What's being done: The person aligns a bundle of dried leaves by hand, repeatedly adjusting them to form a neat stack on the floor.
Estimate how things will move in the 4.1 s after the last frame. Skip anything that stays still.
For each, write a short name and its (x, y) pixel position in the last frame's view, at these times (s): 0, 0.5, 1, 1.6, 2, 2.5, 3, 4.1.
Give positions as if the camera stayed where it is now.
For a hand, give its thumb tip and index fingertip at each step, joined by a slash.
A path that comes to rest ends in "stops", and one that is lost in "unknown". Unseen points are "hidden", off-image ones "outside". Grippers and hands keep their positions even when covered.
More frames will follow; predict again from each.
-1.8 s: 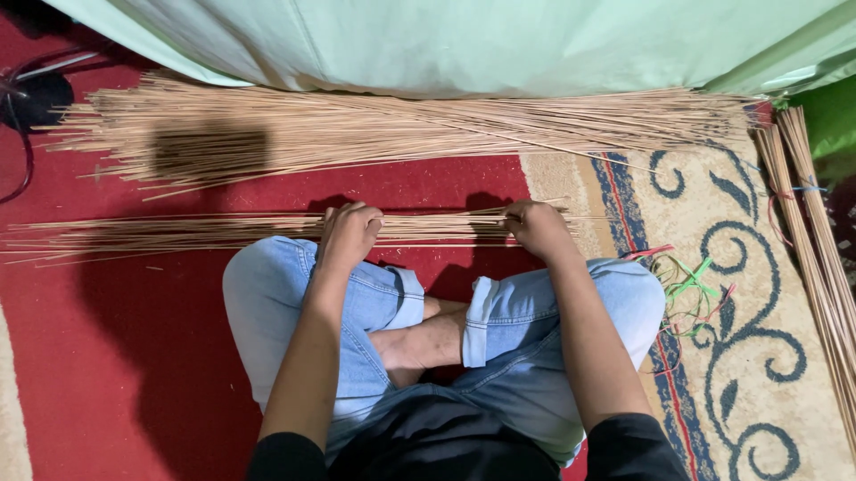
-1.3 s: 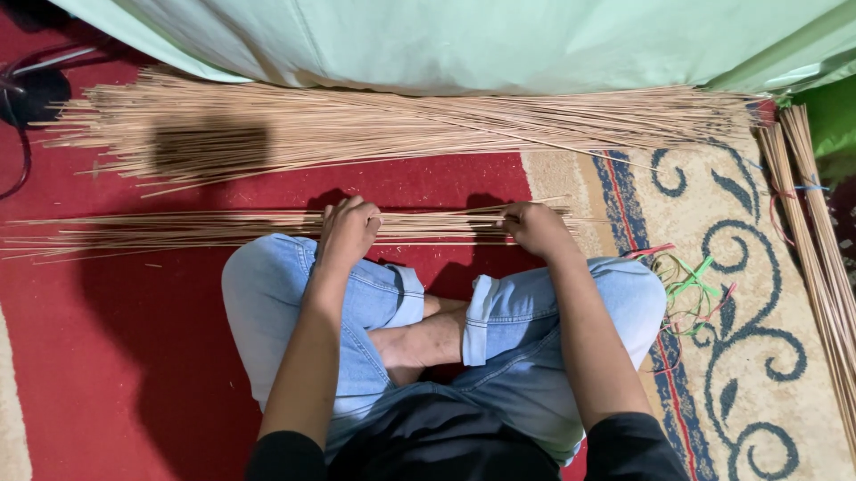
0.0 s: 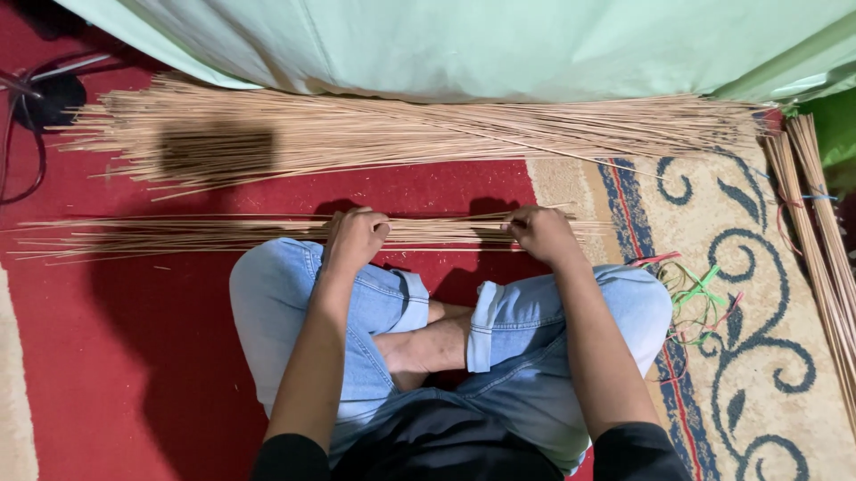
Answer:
small bundle of thin dried leaf sticks: (308, 232) (307, 233) (308, 232) (307, 231) (307, 231) (313, 237) (293, 224) (291, 264)
left hand: (386, 225)/(389, 224) (386, 224)/(387, 222) (385, 224)/(391, 222) (382, 225)/(387, 210) (380, 238)/(375, 210) (380, 252)/(379, 224) (357, 224)/(348, 222) (330, 249)/(319, 257)
right hand: (509, 230)/(505, 224) (510, 227)/(507, 221) (510, 226)/(505, 219) (507, 224)/(504, 216) (500, 249)/(495, 215) (497, 245)/(495, 231) (518, 244)/(521, 219) (655, 206)/(589, 190)

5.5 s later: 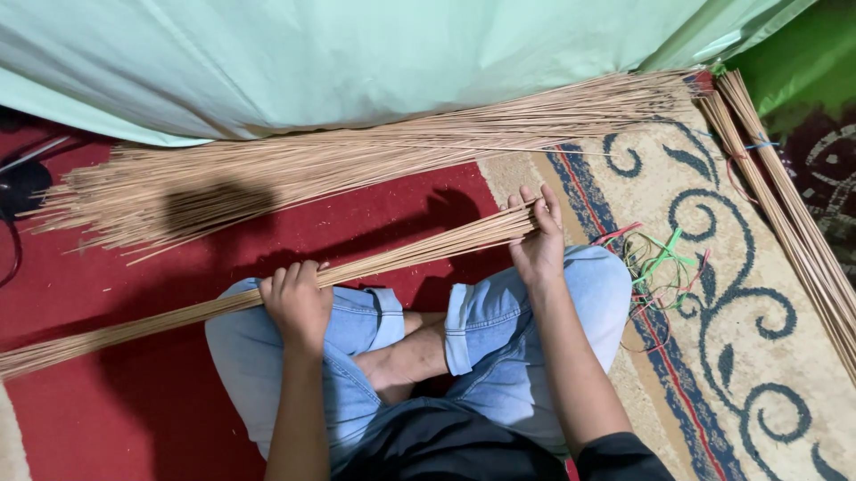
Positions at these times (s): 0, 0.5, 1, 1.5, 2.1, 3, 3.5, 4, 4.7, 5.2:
right hand: (540, 202)/(544, 189) (539, 203)/(537, 192) (536, 205)/(521, 209) (552, 190)/(542, 201) (586, 183)/(537, 179) (467, 245)/(481, 244) (456, 218)/(452, 235) (535, 175)/(524, 173) (495, 203)/(479, 216) (457, 251)/(476, 249)

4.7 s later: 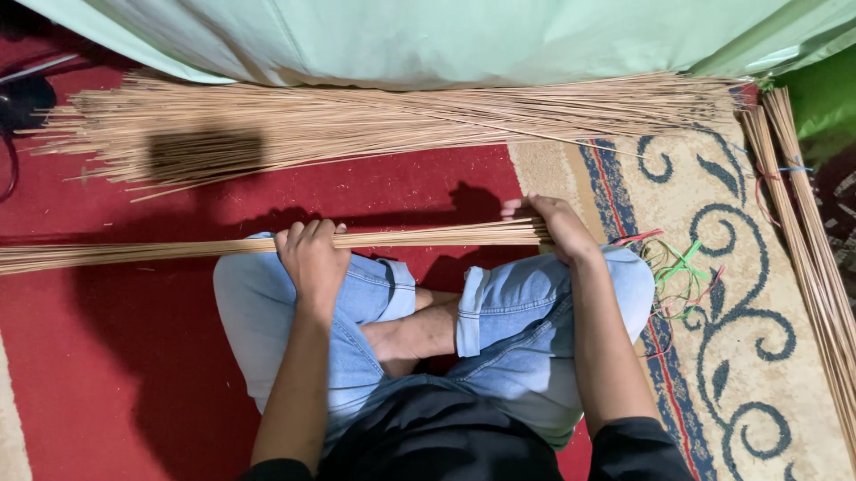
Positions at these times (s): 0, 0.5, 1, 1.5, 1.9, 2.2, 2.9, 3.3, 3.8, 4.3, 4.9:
small bundle of thin dried leaf sticks: (284, 243) (276, 242) (281, 229) (287, 218) (276, 216) (279, 221) stops
single thin dried leaf stick: hidden hidden hidden hidden hidden (361, 168) (384, 199) (419, 223) (575, 215) (658, 197) (582, 122)
left hand: (343, 225)/(332, 240) (341, 227)/(333, 239) (378, 231)/(357, 226) (389, 223)/(370, 211) (363, 192)/(344, 164) (359, 196)/(344, 170) (389, 202)/(378, 200) (336, 235)/(330, 236) (353, 260)/(346, 256) (362, 247)/(355, 244) (396, 271)/(390, 259)
right hand: (528, 191)/(508, 203) (480, 235)/(498, 235) (474, 232)/(492, 218) (483, 221)/(489, 216) (489, 217)/(492, 209) (485, 233)/(489, 208) (504, 191)/(506, 186) (511, 212)/(512, 208) (477, 244)/(479, 232) (513, 231)/(527, 224) (442, 235)/(428, 220)

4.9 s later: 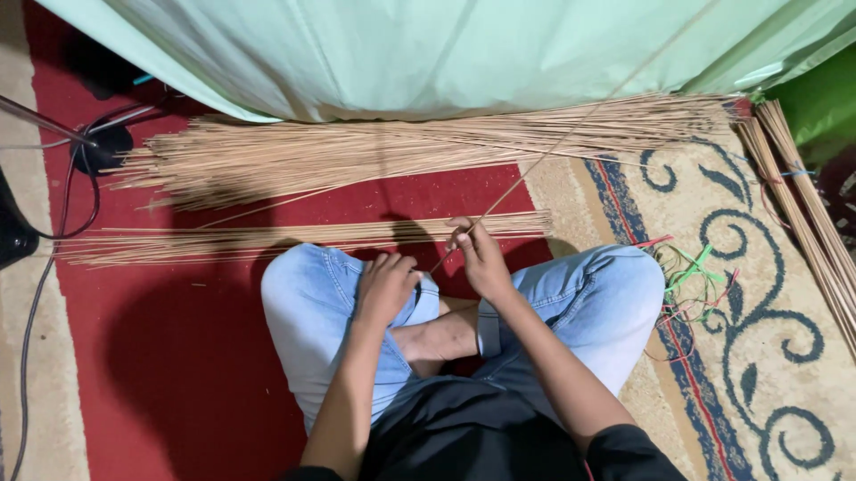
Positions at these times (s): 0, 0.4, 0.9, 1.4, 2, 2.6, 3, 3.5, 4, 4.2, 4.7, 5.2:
single thin dried leaf stick: (575, 127) (346, 226) (344, 275) (330, 288) (318, 379) (340, 407) (338, 447) (355, 466) (337, 450) (322, 441) (303, 442) (350, 409)
left hand: (419, 274)/(413, 264) (364, 258)/(326, 240) (383, 269)/(374, 274) (366, 277)/(357, 286) (418, 366)/(394, 372) (397, 392)/(375, 407) (399, 438)/(378, 457) (435, 464)/(407, 476) (416, 452)/(399, 441) (407, 429)/(388, 440) (377, 426)/(362, 443) (409, 404)/(394, 406)
right hand: (459, 234)/(447, 221) (509, 234)/(496, 224) (512, 257)/(511, 253) (538, 263)/(531, 258) (525, 356)/(525, 351) (560, 384)/(562, 380) (556, 418)/(561, 415) (541, 454)/(545, 447) (542, 430)/(550, 423) (530, 423)/(537, 417) (554, 396)/(556, 389) (506, 391)/(510, 387)

